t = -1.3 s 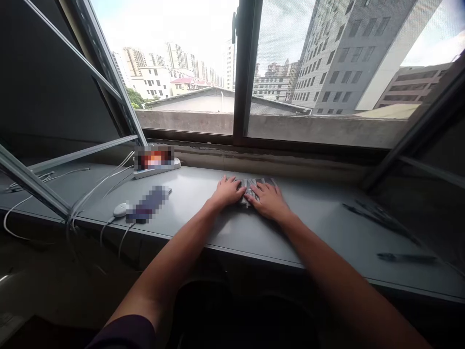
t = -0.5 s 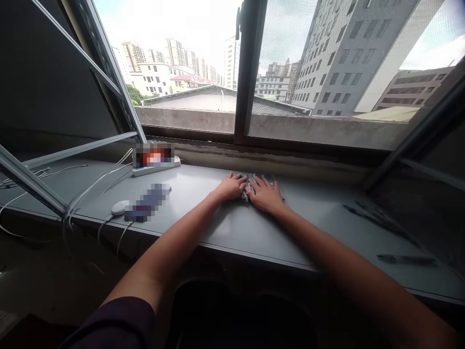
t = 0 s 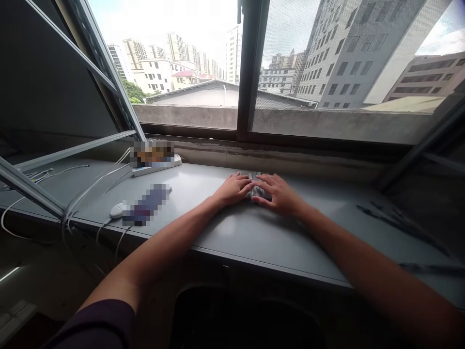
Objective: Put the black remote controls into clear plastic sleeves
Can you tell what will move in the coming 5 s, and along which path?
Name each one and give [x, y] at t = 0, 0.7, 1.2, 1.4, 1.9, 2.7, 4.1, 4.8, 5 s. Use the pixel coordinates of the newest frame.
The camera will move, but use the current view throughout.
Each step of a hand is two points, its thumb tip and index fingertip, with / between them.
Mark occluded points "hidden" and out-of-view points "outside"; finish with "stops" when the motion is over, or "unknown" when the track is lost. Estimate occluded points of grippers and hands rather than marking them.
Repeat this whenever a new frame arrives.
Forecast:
black remote control: hidden hidden hidden [271, 189] [278, 189] [260, 194] [256, 199] stops
clear plastic sleeve: hidden hidden hidden [271, 189] [278, 189] [259, 192] [255, 197] stops
left hand: [253, 185]/[254, 183] [256, 199]/[259, 184] [257, 197]/[259, 184] [257, 193]/[257, 184] [254, 184]/[256, 184] [252, 170]/[252, 174] [244, 163]/[247, 173] [248, 167]/[247, 179] [247, 166]/[247, 178]
right hand: [254, 199]/[252, 184] [257, 201]/[256, 181] [256, 194]/[256, 181] [270, 178]/[270, 173] [275, 183]/[287, 173] [254, 190]/[252, 184] [249, 199]/[252, 200] stops

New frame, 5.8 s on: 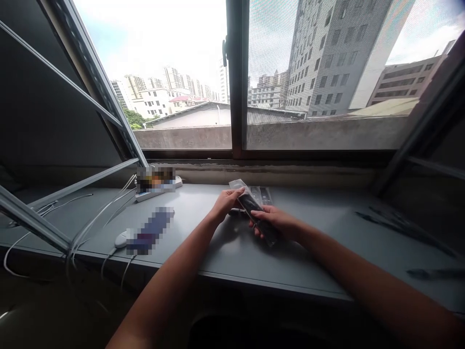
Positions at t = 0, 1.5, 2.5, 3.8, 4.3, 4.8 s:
black remote control: [256, 216] [258, 221] [259, 217] [279, 203] [268, 238] [267, 228]
clear plastic sleeve: [252, 210] [255, 198] [260, 198] [238, 194] [242, 213] [244, 200]
left hand: [247, 188]/[248, 198] [245, 191]/[238, 207] [246, 191]/[240, 208] [227, 180]/[227, 187] [228, 183]/[227, 189] [233, 190]/[230, 184]
right hand: [250, 212]/[253, 216] [248, 214]/[251, 218] [250, 213]/[252, 216] [269, 190]/[261, 189] [260, 246]/[246, 245] [255, 231]/[241, 226]

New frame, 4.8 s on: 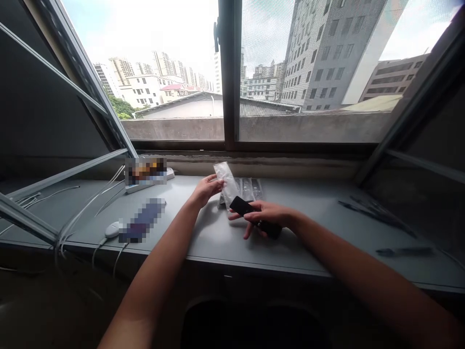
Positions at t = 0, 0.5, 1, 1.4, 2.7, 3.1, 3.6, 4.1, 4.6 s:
black remote control: [255, 216] [260, 202] [257, 191] [261, 191] [256, 190] [255, 191] [265, 180] [268, 191] [267, 191]
clear plastic sleeve: [228, 185] [205, 192] [197, 197] stops
left hand: [225, 181]/[222, 176] [210, 184]/[203, 179] [209, 190]/[208, 184] [209, 190]/[208, 188] [220, 187]/[221, 182] [222, 187]/[223, 183] stops
right hand: [244, 219]/[232, 215] [256, 188]/[243, 191] [258, 185]/[252, 183] [261, 181]/[253, 183] [254, 190]/[253, 184] [249, 195]/[252, 190] [263, 178]/[261, 178] [267, 187]/[270, 182] [256, 207]/[256, 199]

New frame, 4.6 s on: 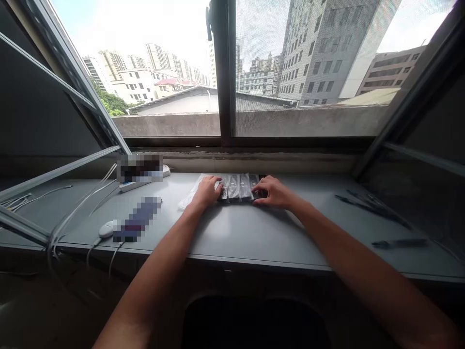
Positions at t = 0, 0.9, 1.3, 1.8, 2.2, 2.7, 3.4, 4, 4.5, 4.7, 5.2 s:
black remote control: [254, 186] [254, 186] [254, 186] [258, 183] [236, 190] [236, 193] [239, 199] [240, 200] [242, 202] [242, 202] [238, 197]
clear plastic sleeve: [254, 186] [254, 186] [255, 186] [256, 181] [234, 184] [237, 192] [240, 197] [242, 198] [238, 192] [236, 189] [226, 180]
left hand: [222, 184]/[223, 181] [224, 184]/[225, 175] [225, 184]/[227, 176] [230, 181]/[233, 176] [230, 172]/[218, 162] [235, 177]/[231, 179] [228, 172]/[235, 175] [230, 172]/[238, 182] [230, 173]/[237, 183] [232, 176]/[235, 191] [216, 165]/[222, 176]
right hand: [254, 203]/[254, 195] [255, 200]/[257, 196] [255, 196]/[257, 197] [256, 178]/[260, 180] [239, 203]/[242, 205] [236, 196]/[237, 201] [235, 203]/[236, 206] [235, 201]/[238, 204] [235, 203]/[238, 205] [237, 201]/[238, 203] [239, 201]/[241, 202]

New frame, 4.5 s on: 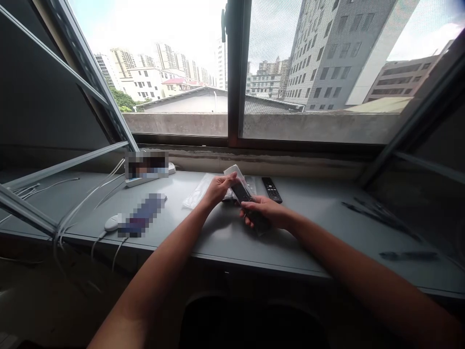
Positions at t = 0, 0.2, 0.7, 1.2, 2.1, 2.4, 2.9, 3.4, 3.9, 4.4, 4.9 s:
black remote control: [249, 203] [250, 203] [246, 197] [244, 196] [262, 187] [249, 209] [248, 221] [247, 224] [247, 209] [248, 202] [247, 203]
clear plastic sleeve: [244, 193] [242, 190] [232, 180] [227, 180] [224, 183] [225, 188] [224, 195] [226, 193] [235, 182] [206, 180] [202, 188]
left hand: [237, 173]/[242, 184] [238, 176]/[240, 192] [223, 165]/[228, 176] [226, 167]/[232, 177] [215, 167]/[228, 170] [226, 171]/[239, 178] [216, 170]/[228, 172] [218, 170]/[230, 171] [232, 178]/[233, 178] [205, 178]/[204, 170] [213, 184]/[206, 177]
right hand: [241, 204]/[243, 206] [243, 202]/[243, 204] [245, 202]/[247, 203] [244, 203]/[246, 204] [252, 186]/[247, 183] [241, 217]/[231, 213] [245, 236]/[229, 229] [247, 240]/[229, 234] [242, 222]/[230, 214] [240, 209]/[233, 203] [240, 209]/[234, 204]

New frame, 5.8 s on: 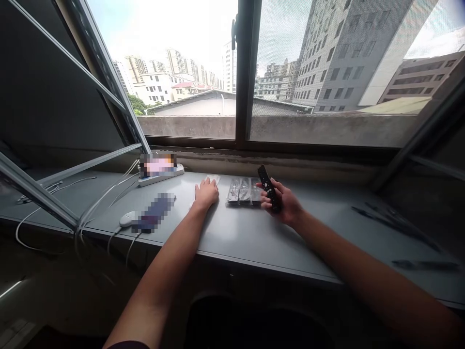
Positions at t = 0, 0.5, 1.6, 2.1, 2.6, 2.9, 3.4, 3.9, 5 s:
black remote control: [269, 188] [269, 187] [260, 189] [259, 188] [266, 194] [262, 197] [263, 184] [262, 184] [267, 189]
left hand: [215, 187]/[216, 182] [219, 187]/[214, 182] [234, 184]/[237, 182] [235, 185]/[238, 183] stops
right hand: [270, 180]/[261, 183] [271, 181]/[262, 181] [266, 183]/[261, 185] [264, 185]/[259, 186] [259, 194]/[259, 188] [254, 199]/[258, 191] [263, 187]/[263, 186] [268, 181]/[262, 186] [269, 181]/[258, 182]

